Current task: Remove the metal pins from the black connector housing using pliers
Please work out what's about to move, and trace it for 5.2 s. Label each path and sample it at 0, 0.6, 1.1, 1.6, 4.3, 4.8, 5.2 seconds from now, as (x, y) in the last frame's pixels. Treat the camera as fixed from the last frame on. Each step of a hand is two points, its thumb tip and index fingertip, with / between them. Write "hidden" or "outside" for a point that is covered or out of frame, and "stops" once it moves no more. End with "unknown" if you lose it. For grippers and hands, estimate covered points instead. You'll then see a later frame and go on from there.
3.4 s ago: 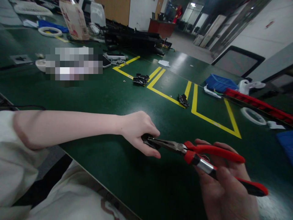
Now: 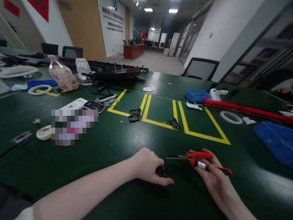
red-handled needle-nose pliers: (195, 159) (189, 152) (191, 161) (192, 159) hidden (190, 163) (190, 164)
black connector housing: (162, 172) (158, 161) (150, 148) (152, 154) (156, 157) stops
left hand: (174, 187)/(153, 171) (168, 168)/(156, 159) (159, 151)/(152, 148) (162, 156)/(154, 151) (165, 163)/(154, 156) (165, 161)/(153, 155) (168, 163)/(153, 156)
right hand: (207, 158)/(203, 149) (199, 150)/(202, 143) (201, 158)/(203, 149) (204, 156)/(202, 149) unknown

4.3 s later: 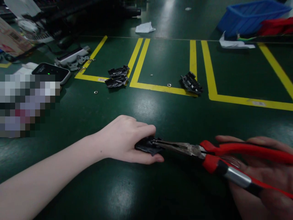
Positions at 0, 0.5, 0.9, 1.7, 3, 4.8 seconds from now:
black connector housing: (148, 145) (151, 144) (150, 144) (151, 143) (151, 151) (146, 143)
left hand: (162, 158)/(145, 143) (164, 155)/(144, 142) (168, 163)/(144, 144) (165, 159)/(144, 140) (165, 160)/(146, 145) (126, 125)/(126, 129)

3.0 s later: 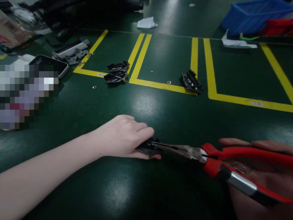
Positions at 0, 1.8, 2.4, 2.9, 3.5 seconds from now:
red-handled needle-nose pliers: hidden (213, 151) (213, 150) (215, 152) (206, 164)
black connector housing: (148, 147) (144, 139) (145, 140) (145, 142) (144, 145)
left hand: (162, 156)/(143, 141) (125, 120)/(124, 125) (138, 128)/(138, 133) (148, 171)/(164, 119) (152, 174)/(160, 127)

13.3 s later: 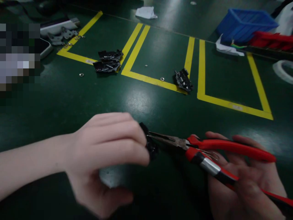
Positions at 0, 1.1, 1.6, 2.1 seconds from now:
red-handled needle-nose pliers: (201, 153) (209, 142) (203, 146) (201, 146)
black connector housing: (148, 141) (145, 132) (143, 132) (141, 133)
right hand: (232, 164)/(237, 137) (240, 142)/(232, 134) (237, 147)/(229, 137) (239, 150)/(228, 138)

